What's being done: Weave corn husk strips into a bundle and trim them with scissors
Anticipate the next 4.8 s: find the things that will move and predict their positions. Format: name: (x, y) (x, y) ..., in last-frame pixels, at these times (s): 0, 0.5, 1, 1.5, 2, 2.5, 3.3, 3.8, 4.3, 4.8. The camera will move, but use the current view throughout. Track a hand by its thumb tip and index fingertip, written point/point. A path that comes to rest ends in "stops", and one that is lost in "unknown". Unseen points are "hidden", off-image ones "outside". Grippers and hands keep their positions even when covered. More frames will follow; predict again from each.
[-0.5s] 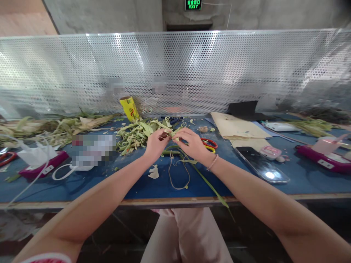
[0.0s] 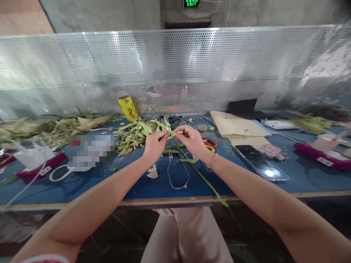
left hand: (168, 135)/(168, 141) (171, 141)/(175, 139) (175, 137)/(172, 139) (173, 137)/(172, 139) (171, 136)/(170, 137) (172, 137)/(170, 135) (174, 138)/(172, 136) (173, 138)/(173, 137) (178, 140)/(179, 136) (175, 137)/(175, 135)
right hand: (175, 134)/(175, 134) (175, 136)/(173, 136) (177, 134)/(178, 135) (179, 137)/(174, 139) (176, 144)/(171, 137) (174, 141)/(171, 135) (177, 135)/(178, 137) stops

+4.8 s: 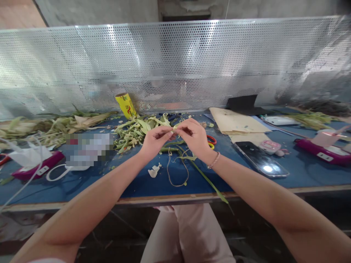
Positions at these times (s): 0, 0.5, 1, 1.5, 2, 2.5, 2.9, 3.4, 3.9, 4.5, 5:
left hand: (174, 134)/(174, 132) (175, 136)/(172, 136) (172, 133)/(169, 135) (171, 133)/(169, 136) (174, 138)/(172, 139) (178, 139)/(175, 139) (177, 136)/(174, 140) (173, 132)/(173, 137) stops
right hand: (176, 130)/(177, 132) (175, 132)/(177, 132) (178, 128)/(181, 127) (177, 132)/(175, 132) (174, 135)/(171, 137) (174, 134)/(174, 130) (173, 134)/(178, 134) (174, 130)/(178, 134) (174, 132)/(175, 128) (175, 130)/(169, 130) (175, 130)/(174, 127)

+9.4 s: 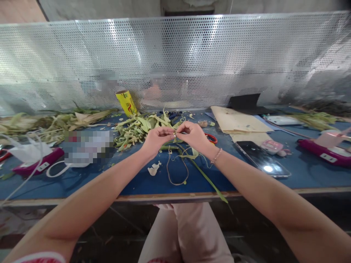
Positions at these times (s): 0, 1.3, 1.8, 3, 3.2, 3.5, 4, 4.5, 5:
woven bundle of pale green corn husk strips: (175, 133) (174, 132) (175, 132) (173, 129) (173, 130) (172, 130) (170, 130) stops
left hand: (176, 137)/(173, 132) (175, 134)/(171, 134) (178, 135)/(172, 136) (174, 131)/(172, 134) (174, 131)/(171, 135) (172, 130)/(169, 134) (166, 129)/(166, 133) unknown
right hand: (177, 135)/(179, 133) (174, 134)/(175, 132) (175, 135)/(178, 130) (175, 133)/(179, 127) (174, 133)/(177, 128) (177, 134)/(176, 125) (173, 135)/(174, 125) (170, 137)/(166, 132) (170, 135)/(168, 130)

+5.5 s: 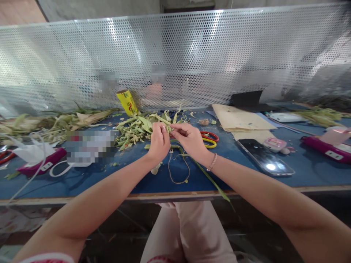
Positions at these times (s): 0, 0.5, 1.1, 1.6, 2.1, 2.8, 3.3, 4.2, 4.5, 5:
right hand: (171, 133)/(168, 127) (172, 131)/(170, 127) (169, 136)/(167, 131) (170, 133)/(171, 132) (172, 130)/(172, 128) (170, 136)/(169, 131) (170, 133)/(170, 131) (176, 125)/(176, 130) (173, 130)/(177, 137) (174, 129)/(178, 135)

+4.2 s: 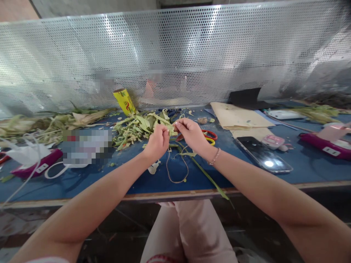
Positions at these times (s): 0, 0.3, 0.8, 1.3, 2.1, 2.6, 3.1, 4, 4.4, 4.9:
right hand: (174, 124)/(174, 129) (171, 129)/(175, 136) (172, 128)/(176, 134) (173, 123)/(176, 133) (173, 126)/(176, 131) (175, 124)/(177, 130) (171, 127)/(174, 132) (175, 123)/(178, 128) (174, 123)/(177, 128) (173, 125)/(177, 133)

